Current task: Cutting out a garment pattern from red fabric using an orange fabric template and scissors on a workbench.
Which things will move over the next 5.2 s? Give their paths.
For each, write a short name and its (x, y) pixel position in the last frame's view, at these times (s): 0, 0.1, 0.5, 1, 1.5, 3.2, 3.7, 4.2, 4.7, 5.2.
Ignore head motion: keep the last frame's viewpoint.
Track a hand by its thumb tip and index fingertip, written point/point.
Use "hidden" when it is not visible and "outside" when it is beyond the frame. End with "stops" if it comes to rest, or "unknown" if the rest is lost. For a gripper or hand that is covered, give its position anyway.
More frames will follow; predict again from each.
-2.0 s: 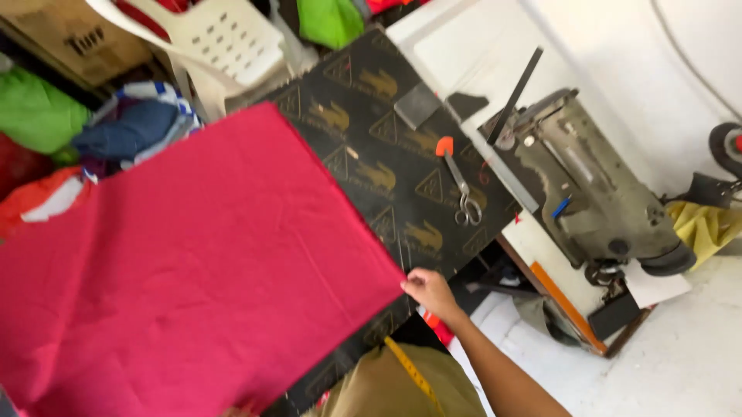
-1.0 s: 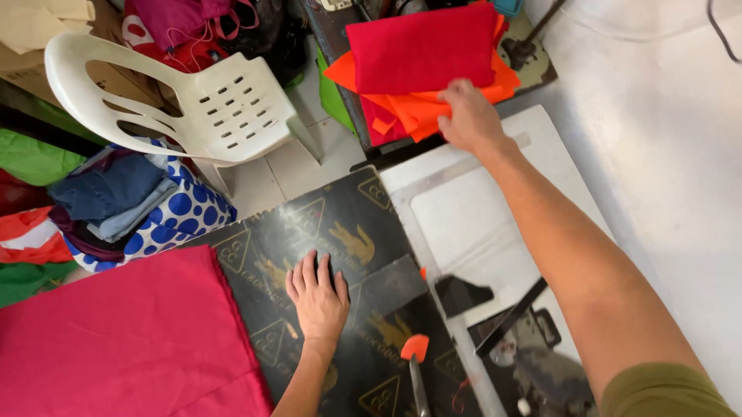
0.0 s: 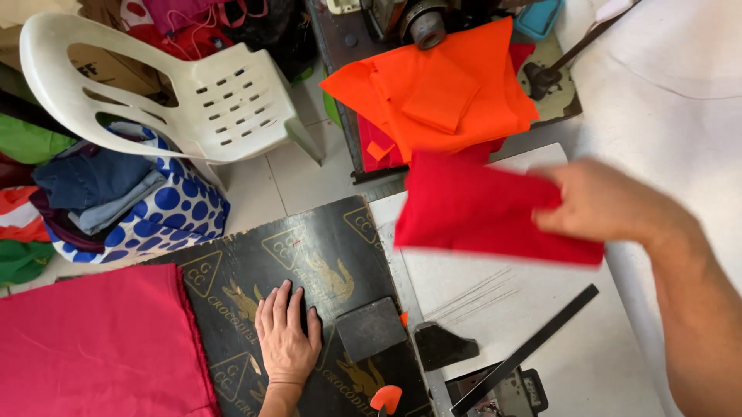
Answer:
small folded red fabric: (493, 211) (497, 263) (432, 283) stops
small folded orange fabric piece: (441, 93) (441, 93) (431, 97) (514, 120) (521, 232) hidden hidden hidden hidden hidden
stack of orange fabric pieces: (464, 122) (464, 122) (464, 122) (464, 122) (459, 85) (531, 272) (509, 282) stops
orange fabric pattern template: hidden hidden hidden hidden hidden (184, 381) (235, 416) outside outside outside
left hand: (312, 310)/(300, 289) (312, 310)/(301, 290) (313, 309)/(301, 288) (317, 303)/(306, 284) (457, 139)/(449, 130) outside outside (222, 410)/(208, 398) outside unknown
right hand: (539, 220)/(515, 212) (521, 260)/(514, 256) (431, 131)/(439, 88) (525, 145)/(527, 114) (484, 230)/(495, 195) (558, 296)/(572, 285) outside/(412, 404) outside/(355, 398) outside outside

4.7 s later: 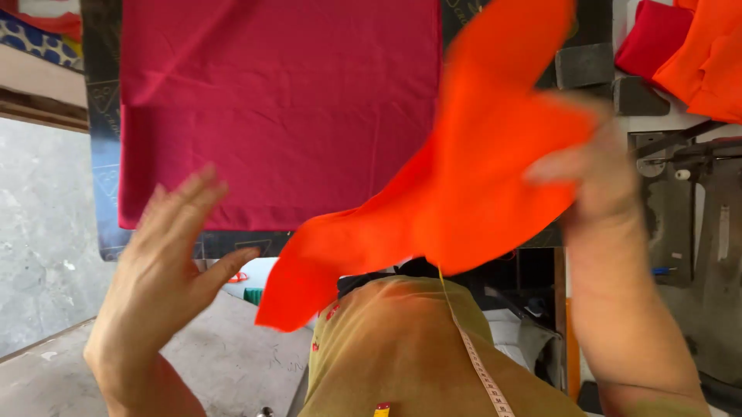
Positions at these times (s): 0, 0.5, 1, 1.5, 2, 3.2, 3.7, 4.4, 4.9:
orange fabric pattern template: (470, 174) (354, 310) (370, 185) (358, 180) (360, 179) (362, 186) (368, 188) (347, 211) (343, 232)
left hand: (257, 267)/(230, 207) (299, 356)/(285, 351) (380, 120)/(362, 117) (314, 138)/(305, 140) (317, 134)/(306, 139) (303, 219)/(288, 201) (316, 219)/(302, 215) (300, 264)/(293, 266) (283, 264)/(279, 265)
right hand: (529, 179)/(528, 138) (357, 332)/(347, 309) (396, 250)/(392, 251) (388, 240)/(389, 247) (393, 241)/(392, 251) (409, 246)/(412, 249) (406, 241)/(408, 247) (384, 264)/(392, 274) (398, 254)/(399, 251)

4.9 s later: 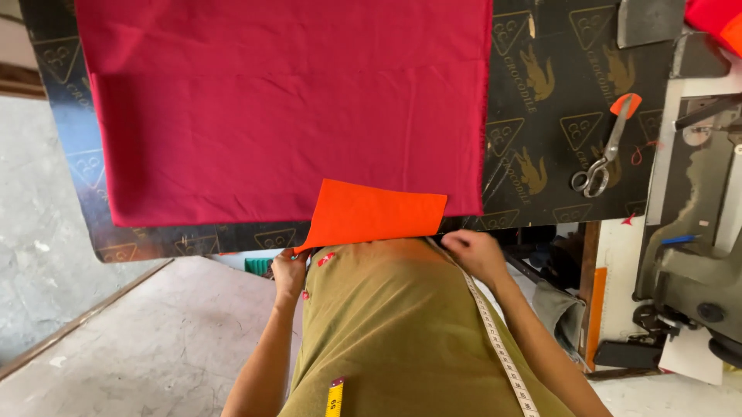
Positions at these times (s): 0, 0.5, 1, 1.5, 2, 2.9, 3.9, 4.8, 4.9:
large crimson fabric sheet: (290, 81) (323, 74) (301, 22) (290, 40) (293, 53) (302, 30) (345, 44) (298, 50) (296, 48)
left hand: (313, 250)/(308, 250) (199, 217)/(186, 208) (223, 120)/(188, 94) (127, 169)/(121, 159) (137, 169)/(130, 166) (471, 33)/outside (316, 69)/(299, 40) (127, 185)/(131, 194) (129, 186)/(133, 192)
right hand: (446, 240)/(445, 235) (464, 203)/(485, 186) (474, 151)/(499, 131) (485, 158)/(487, 155) (486, 158)/(497, 147) (497, 147)/(516, 126) (483, 143)/(494, 145) (487, 162)/(489, 173) (486, 163)/(490, 176)

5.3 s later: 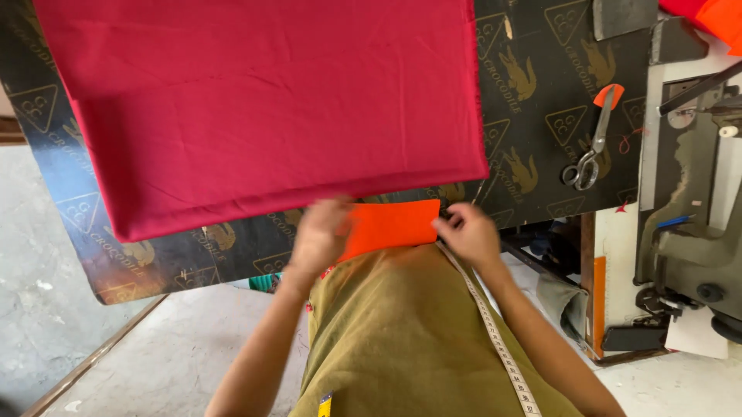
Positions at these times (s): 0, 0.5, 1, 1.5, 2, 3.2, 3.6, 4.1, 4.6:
large crimson fabric sheet: (276, 81) (276, 81) (276, 81) (276, 81) (276, 81) (276, 81) (276, 81) (276, 81) (299, 67)
orange fabric pattern template: (388, 226) (399, 229) (391, 139) (395, 157) (397, 158) (412, 146) (410, 143) (398, 148) (407, 151)
left hand: (346, 221)/(348, 211) (410, 224)/(406, 221) (409, 40)/(410, 29) (424, 57)/(419, 55) (421, 52)/(417, 56) (434, 42)/(425, 49) (432, 42)/(423, 49) (353, 95)/(341, 80) (143, 237)/(126, 244)
right hand: (439, 220)/(452, 209) (421, 241)/(436, 215) (443, 219)/(438, 226) (453, 215)/(462, 229) (449, 218)/(452, 231) (465, 207)/(488, 222) (463, 201)/(484, 218) (471, 191)/(473, 201) (480, 171)/(489, 168)

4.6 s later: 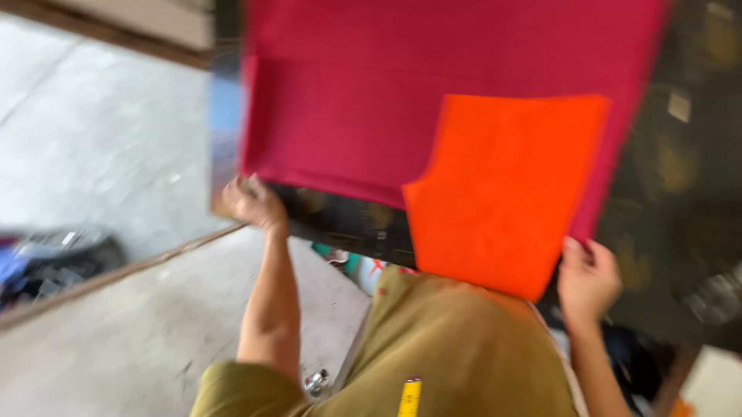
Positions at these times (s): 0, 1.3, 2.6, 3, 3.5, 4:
large crimson fabric sheet: (435, 75) (409, 88) stops
yellow and white measuring tape: (555, 401) (555, 401) (555, 401) outside (522, 401) outside
left hand: (253, 175)/(240, 175) (422, 148)/(415, 128) (474, 118)/(465, 107) (544, 172)/(555, 141) (545, 177)/(552, 140) (542, 152)/(550, 141)
right hand: (574, 243)/(587, 244) (534, 271)/(540, 272) (530, 228)/(548, 206) (567, 268)/(568, 268) (543, 348)/(541, 349) outside

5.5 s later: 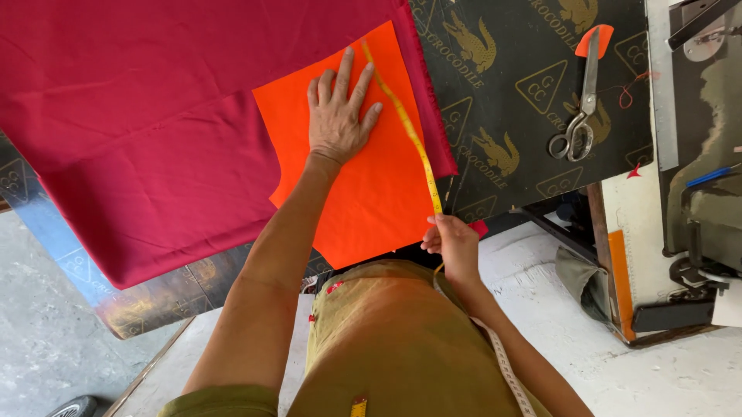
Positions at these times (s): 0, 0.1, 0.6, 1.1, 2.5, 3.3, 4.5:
yellow and white measuring tape: (429, 176) (428, 173) (397, 184) (409, 181) (473, 300) stops
left hand: (382, 102)/(371, 66) (384, 105)/(373, 65) (388, 107)/(374, 66) (389, 105)/(376, 73) (374, 105)/(359, 72) (263, 121)/(232, 102) (398, 108)/(373, 64)
right hand: (439, 216)/(427, 220) (436, 218)/(424, 225) (416, 224)/(411, 241) (427, 221)/(418, 233) (447, 222)/(447, 205) (403, 171)/(404, 151) (563, 149)/(588, 121)

